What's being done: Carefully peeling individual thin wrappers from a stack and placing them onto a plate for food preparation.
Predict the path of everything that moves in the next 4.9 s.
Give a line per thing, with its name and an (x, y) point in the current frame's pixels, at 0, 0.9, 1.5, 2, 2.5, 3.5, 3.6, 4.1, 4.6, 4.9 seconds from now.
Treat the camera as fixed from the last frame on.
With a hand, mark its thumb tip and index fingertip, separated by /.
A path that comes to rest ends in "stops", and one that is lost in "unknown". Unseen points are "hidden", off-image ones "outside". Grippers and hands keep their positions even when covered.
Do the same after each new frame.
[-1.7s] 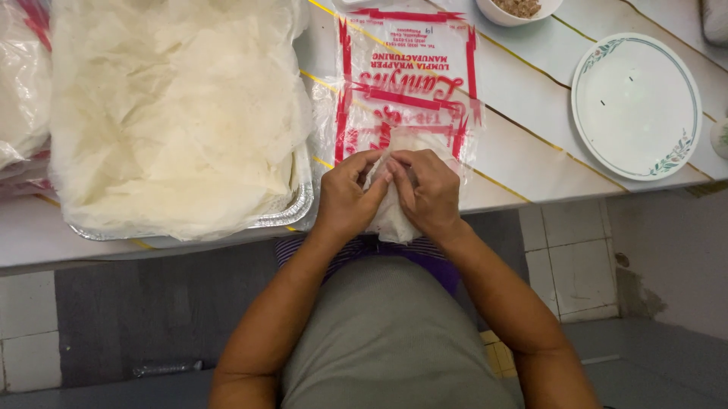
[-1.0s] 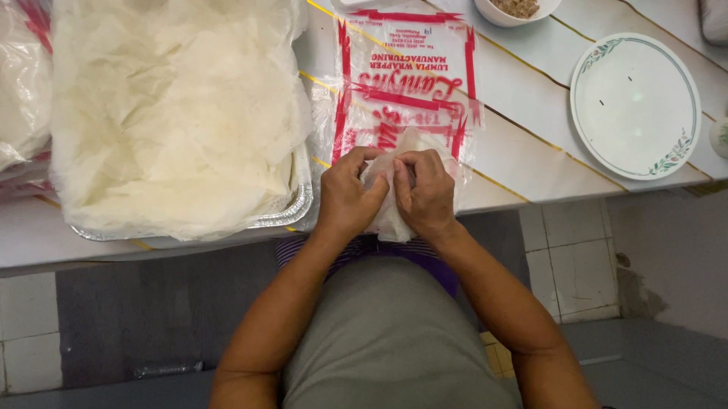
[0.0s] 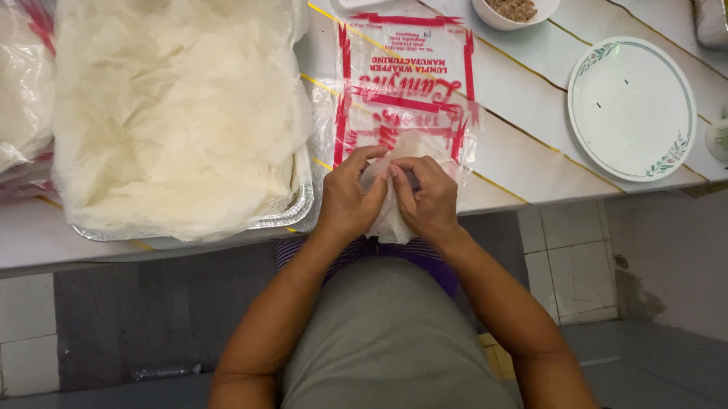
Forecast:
left hand: (383, 174)/(386, 148) (383, 171)/(386, 156) (379, 169)/(383, 147) (380, 171)/(383, 149) (382, 175)/(383, 152) (384, 174)/(386, 162) stops

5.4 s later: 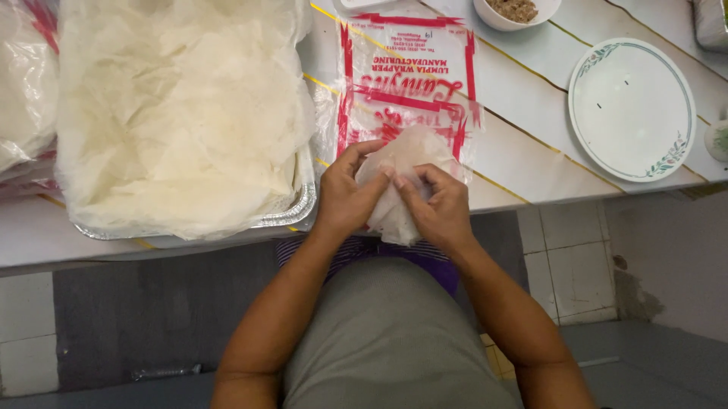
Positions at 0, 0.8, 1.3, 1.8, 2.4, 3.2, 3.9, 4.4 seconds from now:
left hand: (387, 169)/(382, 138) (380, 168)/(370, 135) (393, 192)/(361, 148) (396, 192)/(377, 150) (390, 190)/(374, 145) (387, 189)/(369, 142) (391, 188)/(365, 145) (386, 192)/(365, 148)
right hand: (396, 179)/(399, 180) (396, 195)/(412, 163) (417, 181)/(424, 155) (408, 183)/(414, 182) (417, 176)/(422, 179) (423, 174)/(427, 172) (415, 178)/(423, 174) (418, 176)/(426, 174)

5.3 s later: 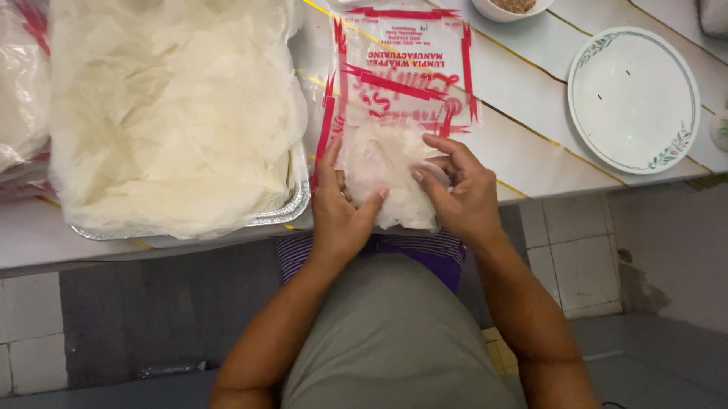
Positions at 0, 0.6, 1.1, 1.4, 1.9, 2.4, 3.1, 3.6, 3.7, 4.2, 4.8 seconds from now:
thin translucent lumpia wrappers: (390, 174) (408, 162) (416, 169) (412, 175) (407, 181) (404, 184) (402, 184) (400, 184) (400, 181) (401, 188) (399, 190)
left hand: (381, 193)/(333, 138) (419, 160)/(413, 94) (410, 158)/(400, 149) (408, 168)/(400, 161) (400, 160)/(391, 165) (401, 162)/(391, 169) (416, 174)/(393, 156) (411, 178)/(395, 176) (411, 180)/(396, 180) (406, 177)/(399, 175) (392, 167)/(389, 169)
right hand: (415, 173)/(425, 134) (425, 144)/(410, 130) (455, 163)/(464, 156) (423, 162)/(434, 154) (424, 166)/(426, 149) (420, 172)/(424, 172) (416, 174)/(426, 179) (413, 172)/(422, 163) (411, 171)/(416, 166) (411, 175)/(413, 164) (414, 178)/(417, 167)

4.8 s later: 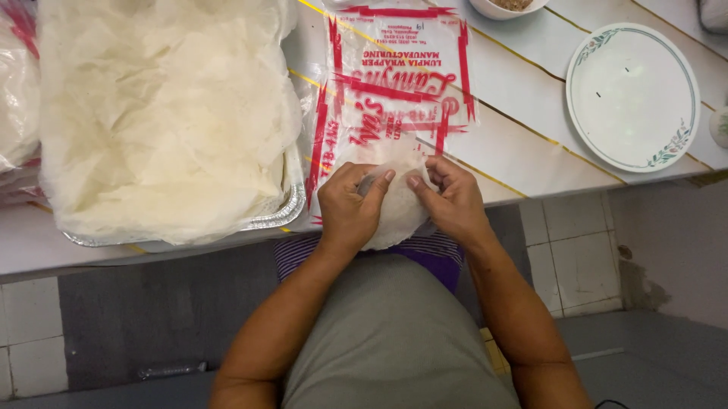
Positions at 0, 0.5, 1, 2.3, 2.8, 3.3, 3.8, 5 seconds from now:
left hand: (389, 169)/(386, 171) (409, 178)/(397, 162) (398, 173)/(392, 171) (405, 172)/(404, 166) (405, 169)/(406, 165) (396, 168)/(396, 162) (392, 161)/(395, 164) (380, 150)/(382, 156)
right hand: (411, 179)/(414, 169) (413, 169)/(409, 169) (416, 174)/(416, 177) (413, 177)/(409, 183) (417, 177)/(410, 182) (410, 172)/(403, 175) (405, 173)/(409, 179) (418, 158)/(417, 169)

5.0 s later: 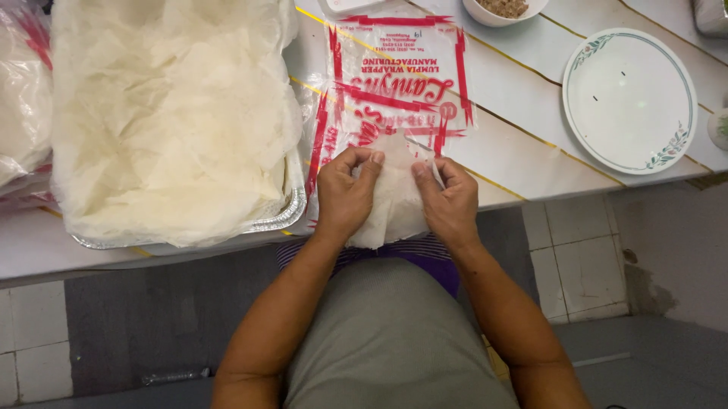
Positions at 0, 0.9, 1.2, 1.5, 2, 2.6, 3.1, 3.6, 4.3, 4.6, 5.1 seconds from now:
thin translucent lumpia wrappers: (395, 191) (410, 189) (408, 189) (406, 185) (407, 182) (407, 186) (406, 184) (409, 187) (405, 190) (404, 187) (402, 184)
left hand: (379, 153)/(380, 159) (413, 159)/(407, 165) (407, 155)/(400, 165) (400, 150)/(395, 164) (393, 149)/(388, 163) (402, 145)/(395, 158) (392, 145)/(385, 160) (408, 155)/(401, 164) (387, 151)/(389, 163) (383, 148)/(384, 162) (376, 147)/(376, 159)
right hand: (416, 161)/(415, 171) (411, 174)/(420, 161) (419, 160)/(419, 171) (419, 158)/(420, 171) (426, 158)/(425, 169) (409, 171)/(415, 175) (417, 169)/(422, 180) (410, 176)/(420, 164) (418, 163)/(416, 177) (423, 161)/(421, 177) (428, 158)/(425, 174)

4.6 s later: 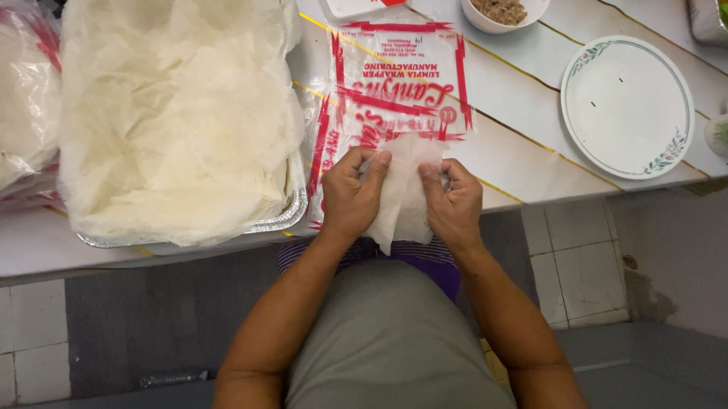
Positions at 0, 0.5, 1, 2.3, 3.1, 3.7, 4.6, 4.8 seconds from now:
thin translucent lumpia wrappers: (404, 190) (402, 187) (408, 188) (407, 182) (410, 185) (421, 183) (417, 176) (418, 175)
left hand: (384, 151)/(385, 165) (377, 149)/(377, 161) (404, 150)/(394, 153) (377, 141)/(375, 159) (404, 153)/(385, 147) (423, 153)/(422, 159) (381, 139)/(381, 157) (375, 135)/(377, 157)
right hand: (423, 164)/(421, 179) (428, 161)/(425, 177) (428, 166)/(428, 181) (432, 159)/(431, 174) (430, 165)/(433, 179) (437, 165)/(440, 162) (453, 159)/(455, 176) (454, 156)/(454, 174)

